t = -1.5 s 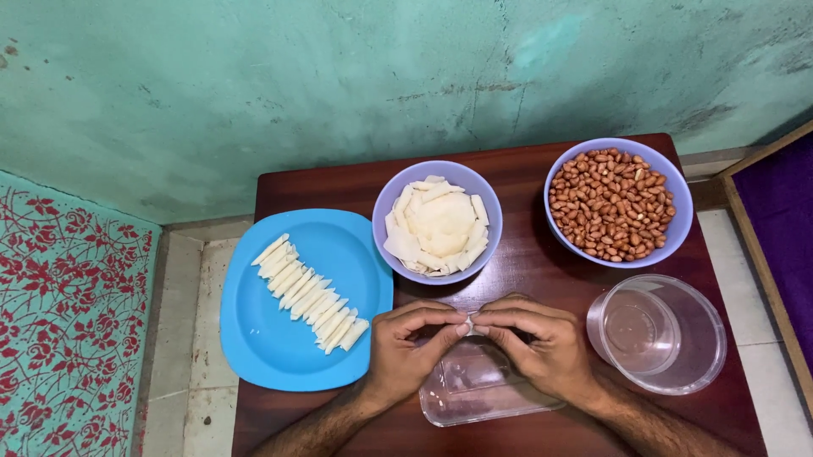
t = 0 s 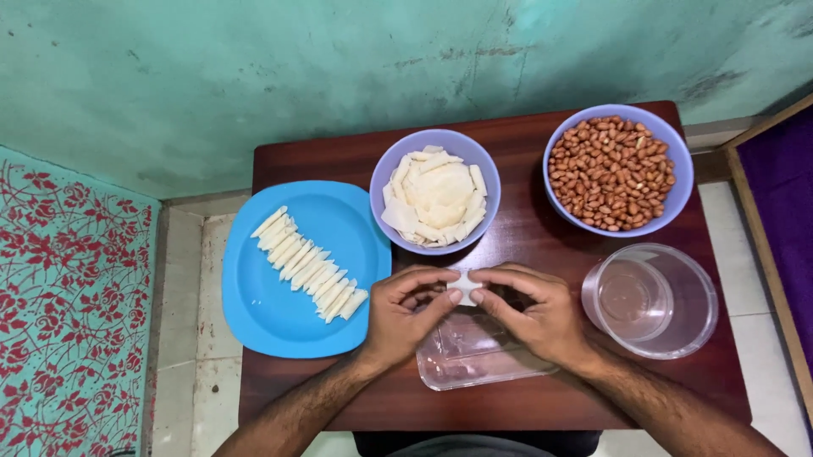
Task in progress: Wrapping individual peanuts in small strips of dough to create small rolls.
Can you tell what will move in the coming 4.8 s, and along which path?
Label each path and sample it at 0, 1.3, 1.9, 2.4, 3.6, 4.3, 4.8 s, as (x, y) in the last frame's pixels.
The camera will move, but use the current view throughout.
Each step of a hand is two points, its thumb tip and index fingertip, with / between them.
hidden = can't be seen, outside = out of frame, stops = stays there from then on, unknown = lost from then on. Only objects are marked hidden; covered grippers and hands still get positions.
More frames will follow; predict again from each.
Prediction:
small white dough strip: (464, 287) (470, 297) (480, 309) (484, 341) (497, 369) (505, 335) (497, 330)
left hand: (462, 294)/(457, 274) (467, 299)/(464, 285) (472, 316)/(474, 301) (469, 341)/(450, 318) (489, 354)/(475, 327) (509, 352)/(504, 334) (495, 347)/(493, 336)
right hand: (473, 297)/(469, 278) (476, 290)/(470, 285) (491, 304)/(492, 273) (501, 326)/(492, 308) (505, 352)/(507, 331) (518, 334)/(516, 319) (615, 217)/(592, 212)

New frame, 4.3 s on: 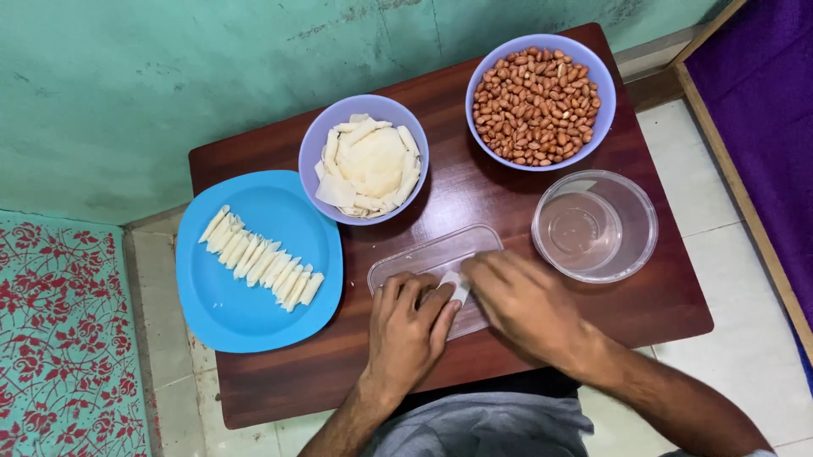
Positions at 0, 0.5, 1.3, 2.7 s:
small white dough strip: (455, 286) (446, 283) (446, 283) (432, 281)
left hand: (457, 301)/(450, 285) (440, 299)/(436, 288) (437, 314)/(436, 302) (424, 296)/(423, 296)
right hand: (467, 283)/(462, 268) (538, 148)/(516, 148) (543, 130)/(534, 138) (441, 302)/(439, 298)

